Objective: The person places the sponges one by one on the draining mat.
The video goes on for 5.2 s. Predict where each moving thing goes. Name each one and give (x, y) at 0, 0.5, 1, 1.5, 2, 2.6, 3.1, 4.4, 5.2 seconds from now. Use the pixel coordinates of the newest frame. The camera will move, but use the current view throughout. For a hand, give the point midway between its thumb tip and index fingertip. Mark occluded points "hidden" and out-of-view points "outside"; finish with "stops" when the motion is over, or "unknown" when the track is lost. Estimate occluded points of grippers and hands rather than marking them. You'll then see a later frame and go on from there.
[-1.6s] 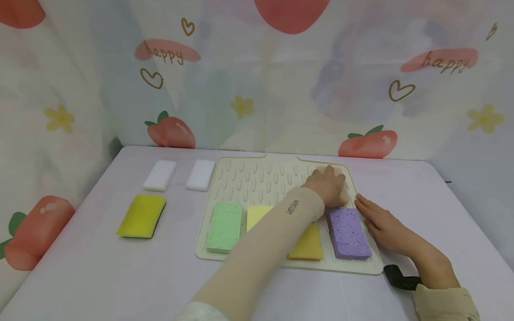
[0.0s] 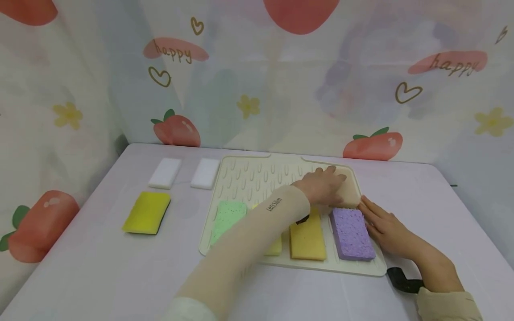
left hand: (352, 190) (336, 180) unknown

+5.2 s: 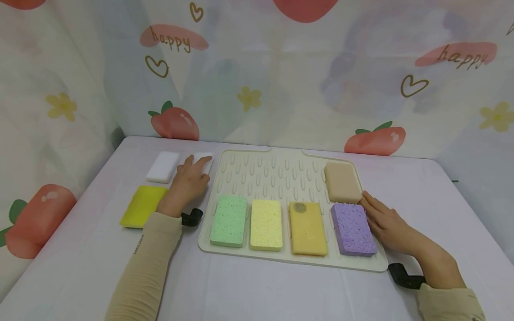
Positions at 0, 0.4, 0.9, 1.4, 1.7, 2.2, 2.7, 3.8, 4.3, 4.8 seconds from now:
white sponge: (202, 167) (201, 164) (203, 164) (209, 163) (218, 164) (224, 165) (239, 167) (271, 168) (284, 170) (295, 175)
left hand: (217, 166) (218, 166) (219, 166) (227, 166) (237, 167) (244, 168) (259, 170) (289, 173) (301, 175) (311, 180)

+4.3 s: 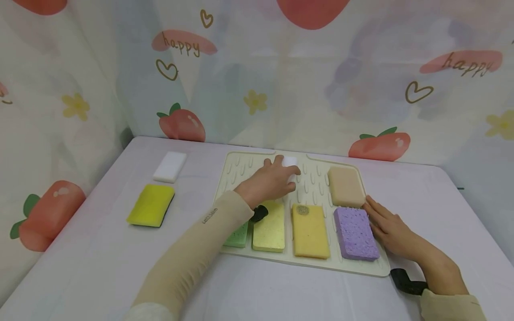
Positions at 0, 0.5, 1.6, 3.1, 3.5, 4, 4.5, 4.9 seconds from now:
white sponge: (288, 172) (299, 178) (309, 181) stops
left hand: (305, 178) (315, 183) (326, 187) (304, 175) (290, 174) (277, 180) (263, 180) (250, 179)

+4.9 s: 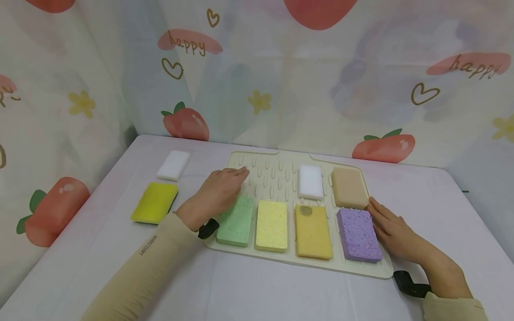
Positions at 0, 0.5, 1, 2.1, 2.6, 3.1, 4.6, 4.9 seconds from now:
yellow sponge with dark scouring pad: (155, 203) (155, 203) (155, 203) (155, 203) (155, 203) (154, 204) (162, 196) (166, 193)
left hand: (253, 179) (238, 178) (220, 179) (189, 185) (181, 192) (178, 193) (188, 186) (193, 190)

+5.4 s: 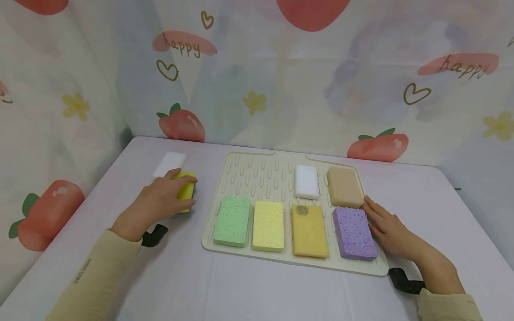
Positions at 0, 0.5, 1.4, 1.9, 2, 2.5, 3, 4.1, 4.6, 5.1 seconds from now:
yellow sponge with dark scouring pad: (177, 192) (185, 185) (199, 172) (211, 170) (213, 170) (230, 171) (242, 172) (262, 177) (270, 179) (271, 180)
left hand: (204, 192) (208, 190) (223, 183) (232, 184) (235, 183) (253, 183) (264, 181) (283, 178) (289, 180) (288, 182)

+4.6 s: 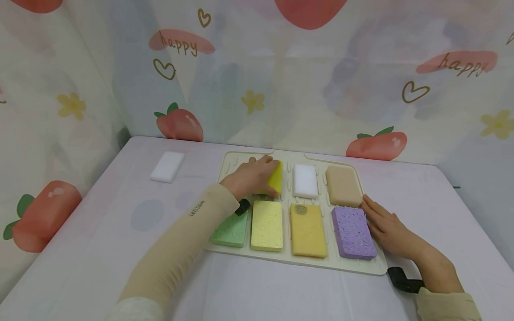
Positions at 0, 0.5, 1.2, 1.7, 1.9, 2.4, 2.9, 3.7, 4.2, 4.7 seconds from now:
left hand: (288, 180) (286, 181) (282, 180) (273, 175) (265, 171) (247, 168) (226, 167) (204, 166) (192, 166) (184, 167)

